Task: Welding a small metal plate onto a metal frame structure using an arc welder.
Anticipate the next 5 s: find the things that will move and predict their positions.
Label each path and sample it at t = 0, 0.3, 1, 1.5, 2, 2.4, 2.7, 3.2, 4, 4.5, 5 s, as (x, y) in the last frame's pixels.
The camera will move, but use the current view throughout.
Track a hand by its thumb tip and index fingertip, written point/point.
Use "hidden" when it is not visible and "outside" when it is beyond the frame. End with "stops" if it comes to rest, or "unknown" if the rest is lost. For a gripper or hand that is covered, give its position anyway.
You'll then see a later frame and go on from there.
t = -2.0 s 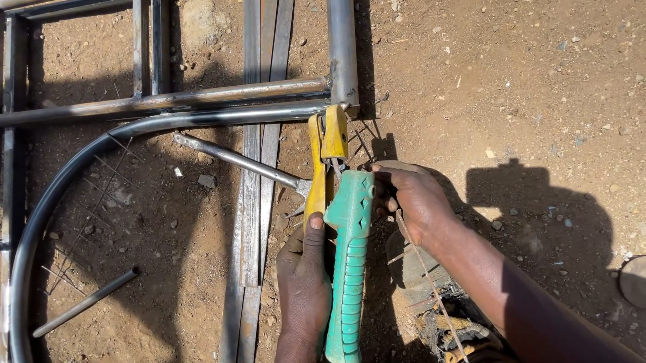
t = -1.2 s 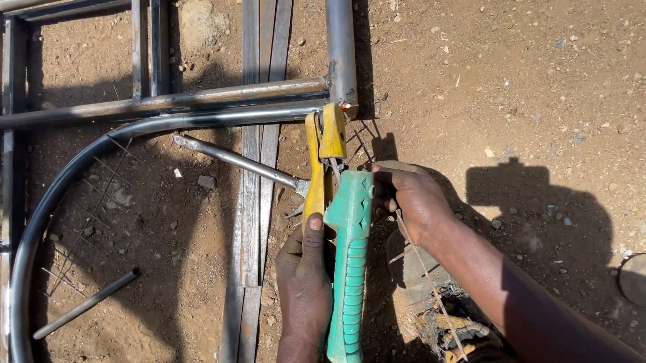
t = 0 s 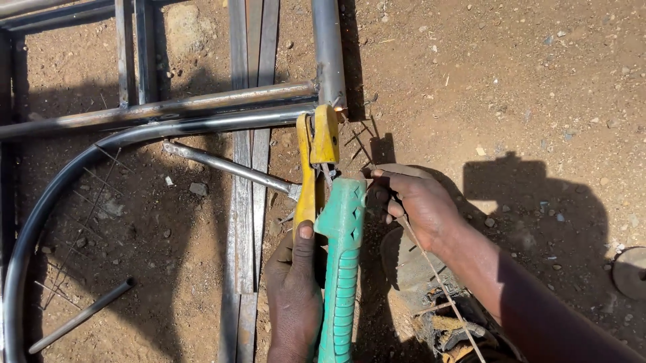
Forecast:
yellow and green electrode holder: (338, 222) (331, 231) (333, 225) (321, 223) (328, 227) (331, 224) (333, 223) (339, 226) (344, 223) (350, 221) (364, 230)
thin wire mesh strip with prongs: (421, 249) (425, 247) (425, 245) (423, 241) (457, 217) (448, 219) (449, 219) (446, 224) (442, 224) (443, 224) (458, 213)
left hand: (304, 227)/(326, 245) (300, 236)/(320, 246) (305, 227)/(328, 227) (296, 227)/(331, 267) (303, 231)/(328, 226) (306, 226)/(333, 233) (308, 225)/(333, 222) (310, 227)/(331, 242) (315, 224)/(332, 246) (323, 221)/(340, 240) (349, 234)/(339, 244)
right hand: (379, 184)/(369, 172) (390, 181)/(374, 180) (391, 179)/(377, 175) (393, 176)/(379, 174) (449, 149)/(432, 143) (437, 153)/(422, 147) (436, 156)/(421, 149) (433, 156)/(419, 154) (429, 158)/(415, 156) (426, 160)/(413, 157) (449, 148)/(434, 145)

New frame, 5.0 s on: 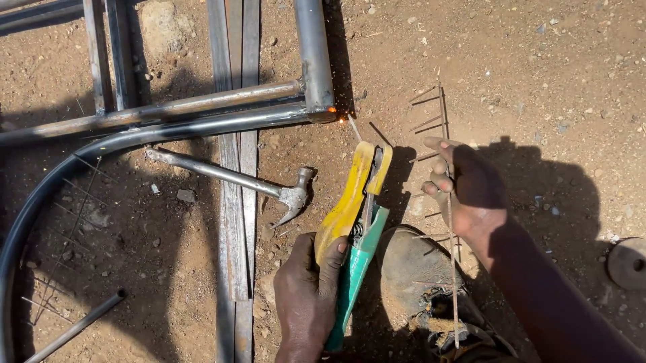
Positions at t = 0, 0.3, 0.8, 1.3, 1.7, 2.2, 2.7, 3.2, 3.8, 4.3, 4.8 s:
yellow and green electrode holder: (355, 237) (355, 230) (355, 227) (363, 226) (359, 225) (357, 221) (363, 228) (319, 232) (338, 227) (339, 228) (329, 228)
thin wire mesh strip with prongs: (450, 214) (449, 214) (444, 216) (442, 217) (437, 220) (435, 224) (426, 234) (392, 250) (385, 254) stops
left hand: (340, 243)/(331, 251) (340, 234)/(330, 245) (342, 230)/(327, 238) (350, 235)/(335, 233) (349, 230)/(333, 232) (346, 225)/(330, 235) (346, 234)/(335, 245) (286, 241)/(305, 264) (314, 236)/(319, 240) (318, 236)/(320, 249) (302, 236)/(317, 259)
right hand: (440, 147)/(424, 144) (438, 147)/(424, 144) (430, 149)/(417, 146) (426, 149)/(415, 145) (422, 151)/(409, 150) (418, 154)/(404, 152) (406, 167)/(402, 164) (384, 227)/(377, 229) (380, 234)/(384, 222) (380, 234)/(386, 222) (380, 234)/(380, 227)

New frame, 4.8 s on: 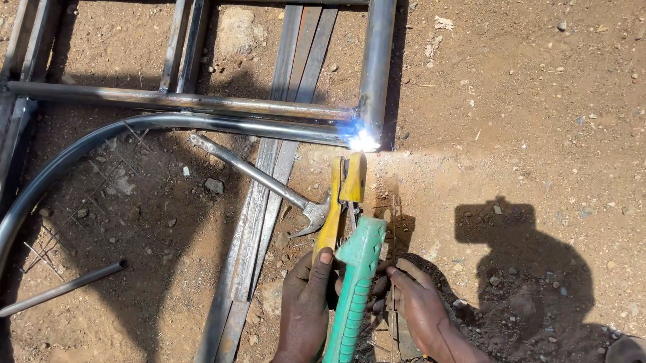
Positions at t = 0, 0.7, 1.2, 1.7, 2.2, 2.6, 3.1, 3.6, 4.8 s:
left hand: (328, 254)/(336, 280) (346, 258)/(343, 260) (345, 255)/(342, 261) (348, 257)/(341, 269) (349, 252)/(345, 255) (348, 253)/(340, 255) (350, 251)/(341, 265) (326, 248)/(330, 261) (327, 242)/(345, 270)

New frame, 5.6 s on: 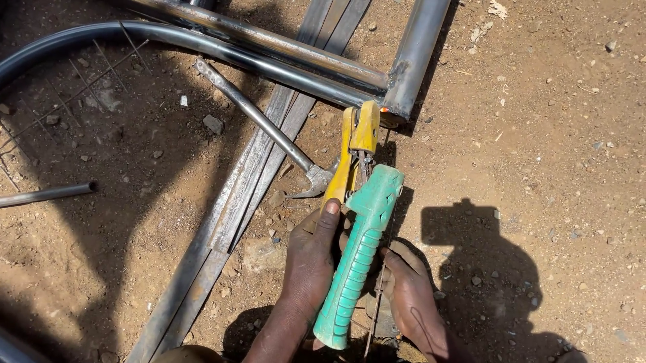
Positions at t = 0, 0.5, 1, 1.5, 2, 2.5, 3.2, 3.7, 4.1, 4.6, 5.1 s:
yellow and green electrode holder: (363, 215) (361, 216) (356, 210) (360, 211) (357, 207) (358, 207) (360, 206) (352, 204) (356, 206) (360, 206) (354, 204)
left hand: (333, 203)/(346, 237) (330, 204)/(345, 235) (327, 203)/(343, 229) (329, 202)/(347, 231) (327, 200)/(345, 229) (328, 199)/(347, 227) (331, 198)/(348, 226) (323, 199)/(342, 225) stops

